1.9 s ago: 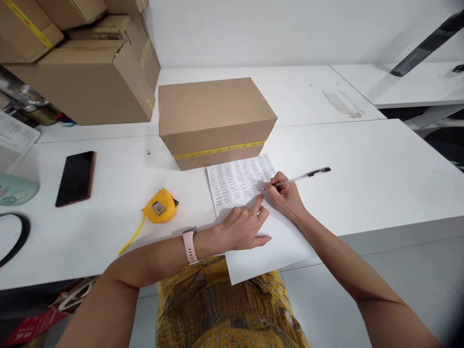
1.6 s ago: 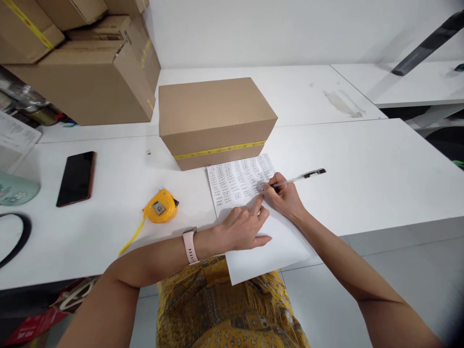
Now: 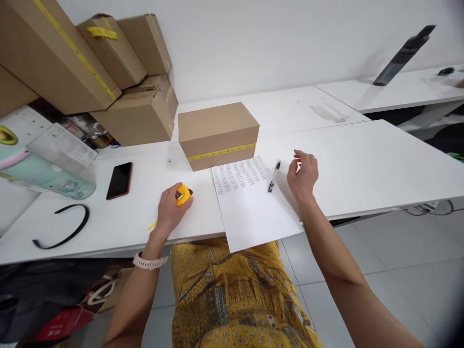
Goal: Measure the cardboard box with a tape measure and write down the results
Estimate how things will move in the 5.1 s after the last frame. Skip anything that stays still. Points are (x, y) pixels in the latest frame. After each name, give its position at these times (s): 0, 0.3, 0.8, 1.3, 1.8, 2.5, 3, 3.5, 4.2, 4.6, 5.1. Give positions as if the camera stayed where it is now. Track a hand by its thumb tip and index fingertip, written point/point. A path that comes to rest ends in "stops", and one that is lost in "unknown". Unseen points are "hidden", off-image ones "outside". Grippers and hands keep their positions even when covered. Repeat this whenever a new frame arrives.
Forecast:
yellow tape measure: (183, 195) (230, 228) (156, 149) (144, 137) (160, 126) (171, 137) (236, 154) (236, 154) (179, 164) (151, 141) (203, 183)
left hand: (192, 200)/(184, 188) (233, 230)/(232, 213) (154, 141)/(160, 140) (146, 124)/(149, 129) (163, 113)/(165, 121) (176, 133)/(182, 132) (234, 131)/(233, 146) (234, 129)/(237, 146) (179, 156)/(179, 156) (149, 126)/(160, 132) (212, 185)/(206, 168)
right hand: (296, 164)/(290, 153) (246, 206)/(235, 213) (286, 112)/(290, 115) (255, 110)/(262, 108) (239, 114)/(243, 117) (242, 94)/(245, 99) (214, 103)/(214, 108) (217, 109)/(216, 114) (253, 110)/(246, 116) (246, 89)/(255, 103) (249, 104)/(245, 106)

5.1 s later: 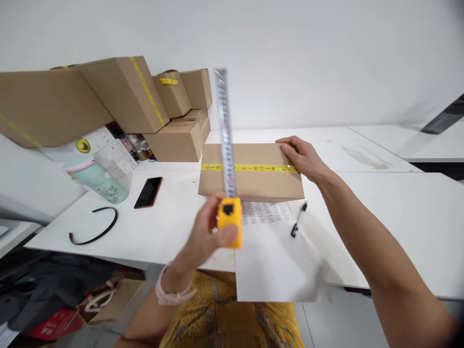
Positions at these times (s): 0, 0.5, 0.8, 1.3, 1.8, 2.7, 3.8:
cardboard box with yellow tape stripe: (252, 171) (250, 172) (249, 174) (250, 175) (250, 176) (248, 187) (255, 177)
yellow tape measure: (230, 221) (252, 259) (254, 263) (261, 264) (257, 268) (255, 284) (253, 288)
left hand: (239, 226)/(233, 203) (261, 262)/(258, 241) (265, 268)/(261, 247) (273, 276)/(265, 248) (268, 282)/(263, 249) (263, 316)/(261, 270) (264, 327)/(265, 268)
right hand: (281, 145)/(276, 146) (274, 147)/(269, 148) (276, 149)/(260, 143) (274, 150)/(258, 146) (274, 152)/(261, 145) (270, 200)/(273, 184) (332, 195)/(323, 187)

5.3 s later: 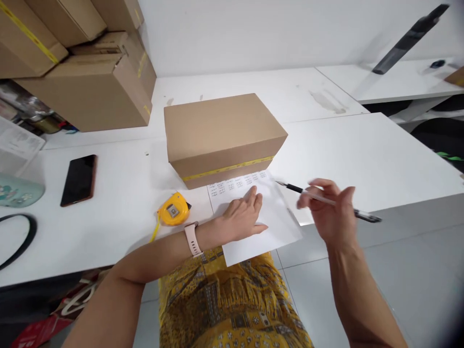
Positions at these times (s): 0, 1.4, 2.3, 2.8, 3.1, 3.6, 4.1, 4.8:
black and clear pen: (328, 201) (292, 173) stops
left hand: (264, 228)/(258, 196) (263, 215)/(259, 196) stops
right hand: (345, 186)/(311, 191) (260, 173)/(271, 180) (260, 173)/(271, 180) (260, 174)/(271, 180) (262, 174)/(272, 180) stops

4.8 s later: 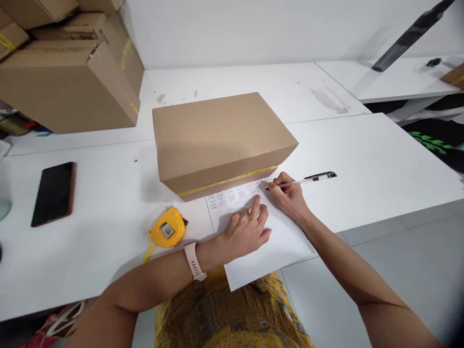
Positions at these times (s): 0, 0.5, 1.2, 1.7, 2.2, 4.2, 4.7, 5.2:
yellow tape measure: (168, 228) (168, 228) (168, 228) (168, 228) (168, 228) (103, 143) (130, 139) (126, 143)
black and clear pen: (301, 181) (302, 182) (304, 180) (303, 181) (306, 180) (294, 198) stops
left hand: (266, 228)/(262, 206) (267, 228)/(262, 206) (267, 229)/(262, 206) (267, 229)/(262, 206) (267, 228)/(262, 206) (91, 125)/(103, 135) (118, 120)/(132, 136) (116, 125)/(125, 142)
right hand: (268, 184)/(277, 190) (268, 184)/(278, 189) (269, 183)/(279, 189) (269, 182)/(278, 188) (273, 180)/(282, 187) (273, 105)/(274, 118) (260, 110)/(254, 124) (259, 111)/(258, 125)

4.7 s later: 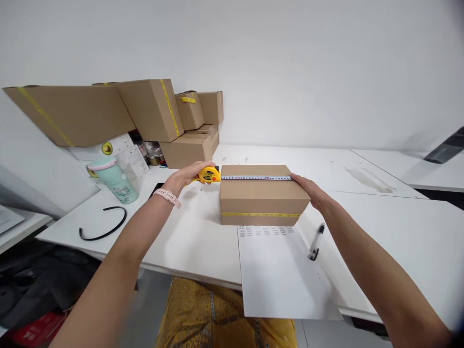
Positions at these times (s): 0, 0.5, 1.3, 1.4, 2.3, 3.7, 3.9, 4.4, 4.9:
cardboard box with yellow tape stripe: (262, 194) (262, 194) (262, 194) (262, 194) (262, 194) (260, 173) stops
yellow tape measure: (210, 175) (207, 176) (292, 253) (297, 239) (291, 250) (261, 248) (262, 251) (266, 254) (266, 254)
left hand: (219, 166)/(217, 173) (218, 167)/(215, 175) (312, 256)/(294, 242) (316, 233)/(298, 230) (312, 251)/(293, 237) (275, 257)/(267, 234) (275, 260)/(267, 239) (278, 267)/(268, 243) (278, 268)/(268, 244)
right hand: (290, 174)/(286, 182) (289, 174)/(289, 183) (265, 158)/(268, 162) unknown

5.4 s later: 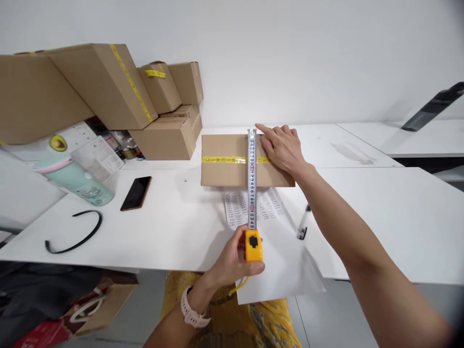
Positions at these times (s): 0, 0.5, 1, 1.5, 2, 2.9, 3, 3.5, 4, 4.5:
cardboard box with yellow tape stripe: (246, 161) (236, 176) (238, 173) stops
yellow tape measure: (253, 248) (254, 270) (257, 292) (215, 248) (183, 229) stops
black and clear pen: (304, 222) (304, 222) (304, 222) (305, 220) (326, 209) (310, 197) (311, 196) (315, 206) stops
left hand: (267, 270)/(256, 240) (264, 301)/(259, 252) (266, 335)/(258, 259) (220, 263)/(209, 227) (221, 234)/(219, 222) (295, 255)/(286, 230) (295, 254)/(286, 231) (294, 250)/(286, 232) stops
right hand: (262, 137)/(253, 129) (264, 184)/(258, 174) (334, 218)/(323, 229) (310, 209)/(318, 215) (323, 212)/(319, 204) (282, 204)/(287, 207) (283, 203)/(290, 208) (283, 207)/(291, 212) stops

